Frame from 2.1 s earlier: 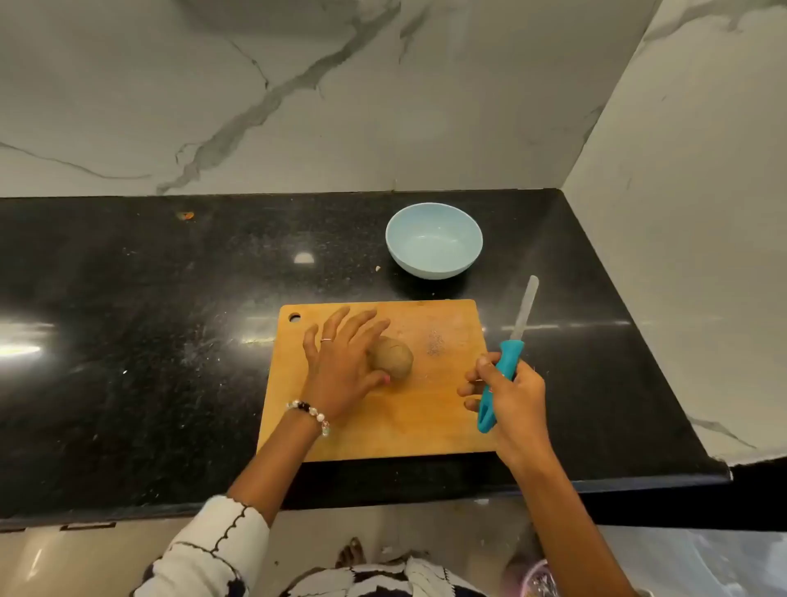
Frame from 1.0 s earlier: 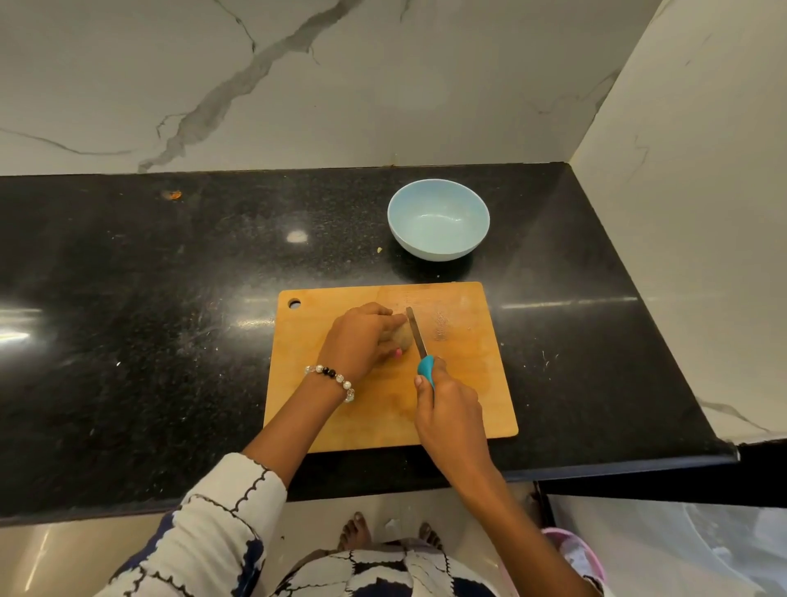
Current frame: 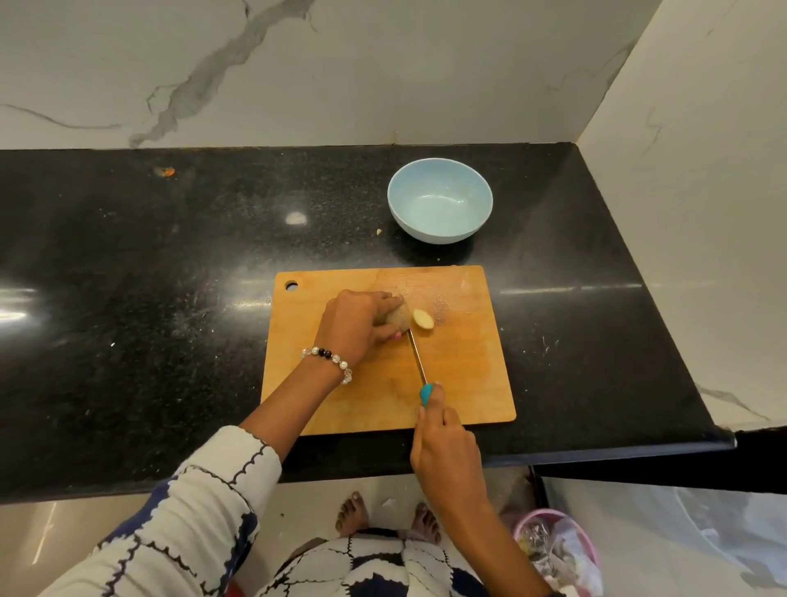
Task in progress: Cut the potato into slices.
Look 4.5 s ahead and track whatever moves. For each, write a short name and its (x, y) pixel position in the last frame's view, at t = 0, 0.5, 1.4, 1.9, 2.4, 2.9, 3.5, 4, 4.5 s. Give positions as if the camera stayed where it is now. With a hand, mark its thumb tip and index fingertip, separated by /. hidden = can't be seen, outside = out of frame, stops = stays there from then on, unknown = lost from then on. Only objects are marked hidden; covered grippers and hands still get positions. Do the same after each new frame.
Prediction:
knife with blue handle: (425, 388) (435, 347) (408, 328) (440, 357) (423, 346) (410, 329) (412, 363) (427, 348) (418, 342)
right hand: (410, 439)/(428, 399) (430, 355)/(441, 328) (413, 344)/(421, 310) (433, 373)/(448, 340) (417, 358)/(430, 325) (407, 347)/(414, 317) (411, 383)/(427, 343) (430, 365)/(442, 326) (410, 353)/(423, 321)

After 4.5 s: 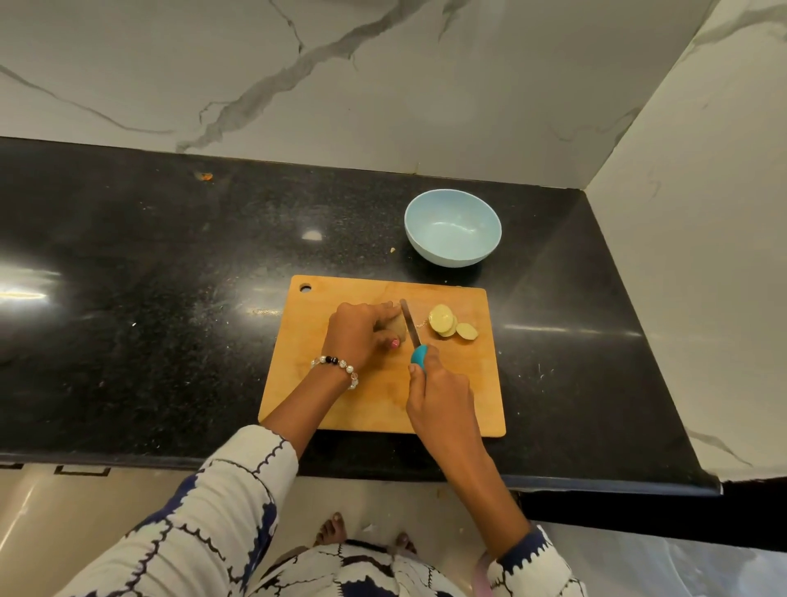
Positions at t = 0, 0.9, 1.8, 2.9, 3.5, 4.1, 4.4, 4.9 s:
knife with blue handle: (419, 351) (411, 381) (415, 350) (427, 370) (413, 347) (401, 331) (409, 374) (430, 355)
right hand: (411, 359)/(426, 333) (409, 404)/(424, 368) (408, 358)/(420, 334) (423, 384)/(437, 352) (406, 355)/(419, 330) (398, 341)/(397, 337) (408, 392)/(421, 362) (424, 369)/(442, 340)

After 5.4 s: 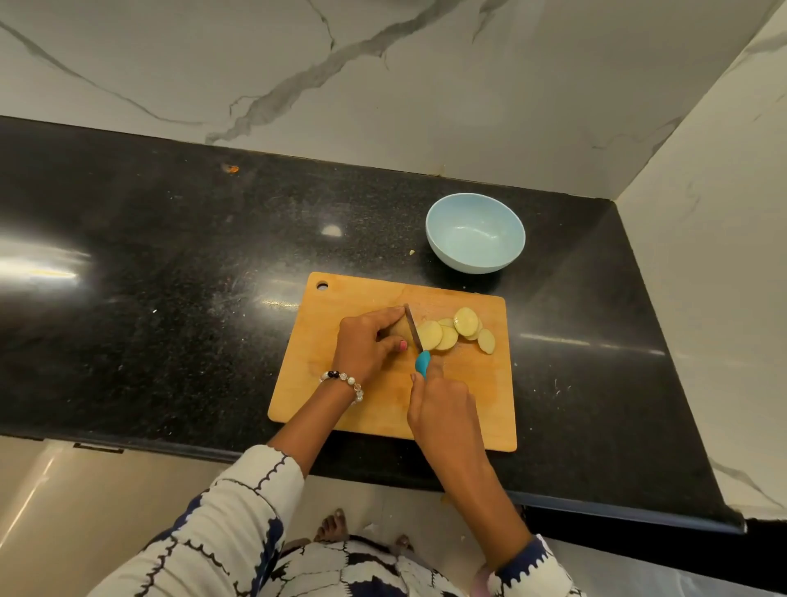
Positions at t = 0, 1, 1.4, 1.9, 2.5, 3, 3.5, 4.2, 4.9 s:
knife with blue handle: (423, 356) (429, 380) (421, 357) (415, 347) (421, 400) (423, 358) (413, 353) (407, 366) (429, 362)
right hand: (414, 365)/(430, 345) (423, 393)/(442, 364) (412, 366)/(429, 342) (413, 362)/(425, 342) (411, 432)/(431, 401) (415, 369)/(430, 344) (409, 367)/(428, 336) (411, 387)/(422, 355) (422, 373)/(440, 348)

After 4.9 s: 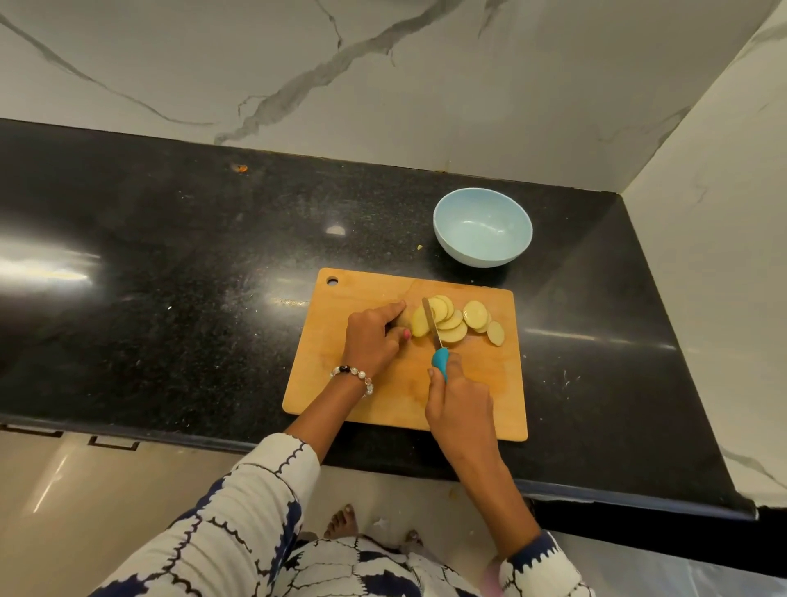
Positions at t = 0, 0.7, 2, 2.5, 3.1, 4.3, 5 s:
knife with blue handle: (440, 353) (421, 343) (443, 358) (444, 368) (430, 371) (421, 383) (427, 373)
potato: (401, 319) (401, 319) (398, 321) (396, 329) (389, 332) (396, 333) (390, 327)
left hand: (408, 331)/(399, 302) (403, 331)/(397, 302) (408, 328)/(397, 301) (385, 320)/(395, 310) (404, 341)/(400, 310) (401, 345)/(393, 317) (398, 339)/(390, 311)
right hand: (433, 364)/(450, 339) (419, 357)/(435, 328) (437, 369)/(452, 341) (438, 378)/(448, 356) (426, 380)/(432, 358) (416, 400)/(432, 371) (421, 387)/(438, 357)

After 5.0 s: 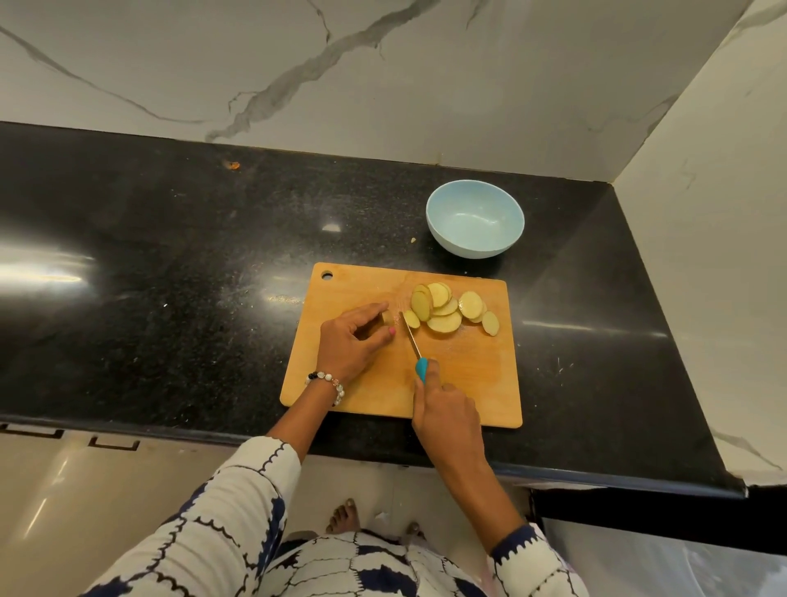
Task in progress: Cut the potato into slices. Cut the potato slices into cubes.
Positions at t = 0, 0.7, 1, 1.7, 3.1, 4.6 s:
knife with blue handle: (422, 363) (409, 349) (412, 350) (412, 351) (428, 346) (425, 385)
potato: (385, 319) (388, 321) (390, 321) (390, 320) (378, 323) (400, 343)
left hand: (393, 330)/(384, 303) (392, 332)/(385, 305) (392, 332)/(385, 304) (392, 330)/(386, 305) (391, 333)/(378, 303) (408, 354)/(403, 321)
right hand: (416, 376)/(433, 347) (405, 359)/(419, 334) (407, 361)/(420, 336) (405, 362)/(420, 335) (423, 357)/(438, 326) (416, 400)/(433, 372)

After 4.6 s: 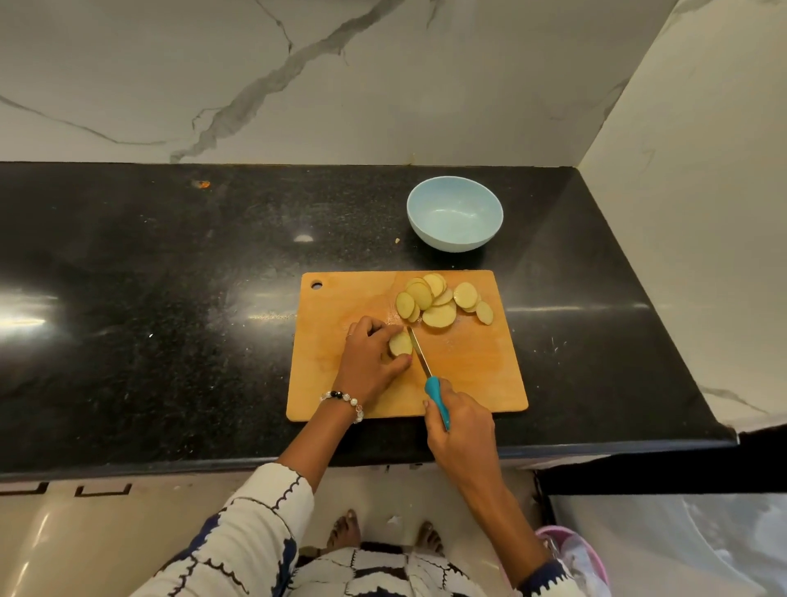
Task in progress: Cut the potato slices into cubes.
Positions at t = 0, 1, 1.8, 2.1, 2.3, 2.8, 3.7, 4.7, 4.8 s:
knife with blue handle: (432, 382) (418, 375) (421, 380) (415, 375) (425, 410) (419, 379) (430, 384) (426, 393) (420, 380)
left hand: (410, 354)/(400, 321) (408, 356)/(402, 321) (405, 354)/(399, 322) (404, 353)/(399, 323) (404, 353)/(397, 322) (401, 353)/(396, 325) (399, 351)/(393, 323) (394, 352)/(389, 326) (392, 349)/(388, 327)
right hand: (425, 397)/(437, 367) (413, 387)/(431, 354) (417, 387)/(435, 357) (412, 392)/(432, 356) (415, 451)/(436, 416) (412, 389)/(431, 359) (421, 396)/(437, 370) (420, 407)/(437, 378) (413, 391)/(431, 361)

